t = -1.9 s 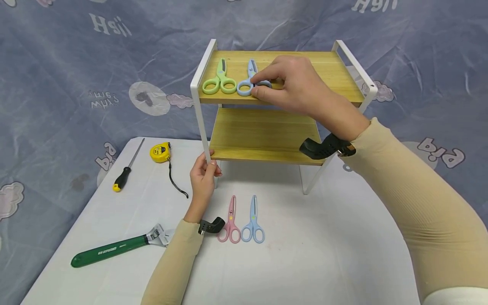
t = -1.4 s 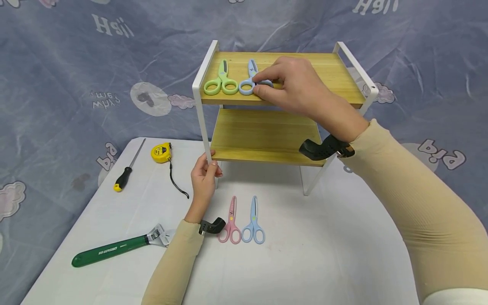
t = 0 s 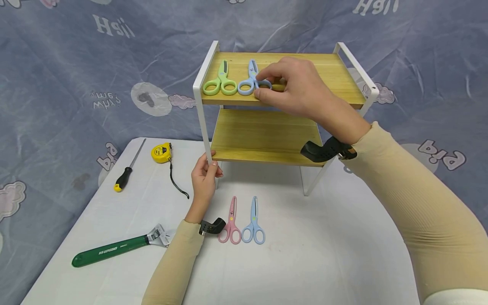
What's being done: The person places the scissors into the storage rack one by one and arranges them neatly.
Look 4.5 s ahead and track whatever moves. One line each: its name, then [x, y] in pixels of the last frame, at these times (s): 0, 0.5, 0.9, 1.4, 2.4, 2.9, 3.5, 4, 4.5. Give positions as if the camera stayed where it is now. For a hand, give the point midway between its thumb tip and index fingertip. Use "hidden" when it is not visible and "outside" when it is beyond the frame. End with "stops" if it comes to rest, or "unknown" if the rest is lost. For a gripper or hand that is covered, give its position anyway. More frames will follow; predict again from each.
right hand: [263, 86] [264, 87] [265, 88] [266, 84] [282, 155] [285, 196] [275, 219] [271, 226] [269, 229]

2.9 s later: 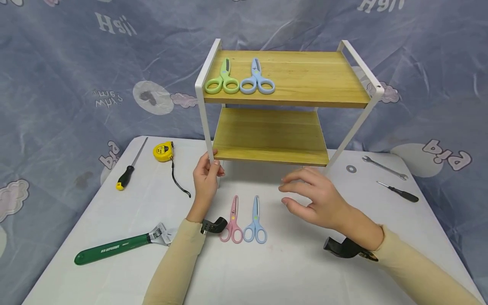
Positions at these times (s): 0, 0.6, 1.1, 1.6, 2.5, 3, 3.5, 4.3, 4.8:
right hand: [288, 196] [277, 218] [273, 226] [271, 228] [268, 238] [267, 239] [265, 237] [269, 242] [274, 245]

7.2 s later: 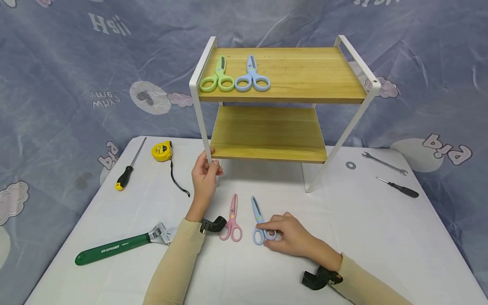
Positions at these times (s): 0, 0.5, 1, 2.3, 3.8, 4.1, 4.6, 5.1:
light blue scissors with green pivot: [261, 220] [261, 219] [261, 220] [266, 213] [315, 148] [322, 121] [303, 86] [294, 62]
right hand: [267, 236] [268, 234] [268, 234] [277, 220] [340, 162] [348, 137] [319, 103] [301, 76]

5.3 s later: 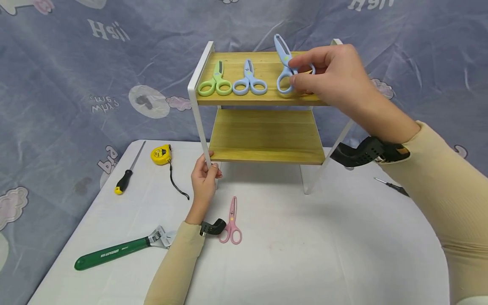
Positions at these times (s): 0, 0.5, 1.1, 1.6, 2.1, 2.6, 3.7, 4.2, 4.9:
light blue scissors with green pivot: [289, 64] [285, 70] [284, 74] stops
right hand: [295, 76] [290, 76] [288, 77] [290, 80] [291, 79] [292, 80] [293, 80] [297, 79] [306, 120]

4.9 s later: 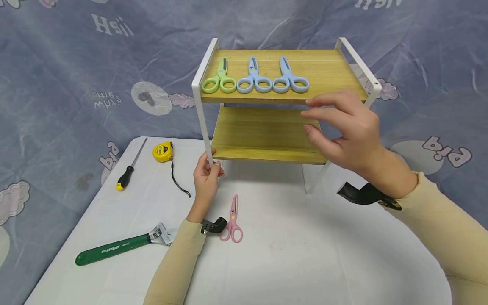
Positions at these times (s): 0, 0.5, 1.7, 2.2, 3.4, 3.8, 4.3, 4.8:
right hand: [311, 119] [293, 167] [256, 221] [248, 237] [243, 243] [248, 239] [255, 242] [257, 238]

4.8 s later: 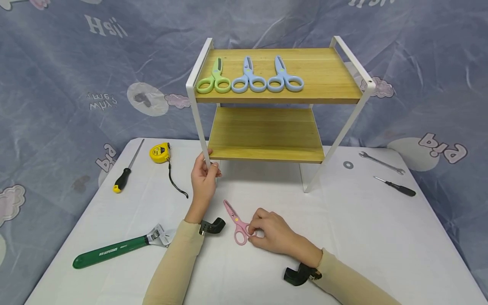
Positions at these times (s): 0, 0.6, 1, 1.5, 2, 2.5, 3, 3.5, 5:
pink scissors: [239, 223] [246, 219] [246, 220] [253, 214] [254, 214] [254, 214] [254, 217] [254, 216] [257, 214]
right hand: [255, 238] [259, 239] [263, 241] [266, 232] [264, 228] [260, 228] [258, 229] [258, 233] [265, 227]

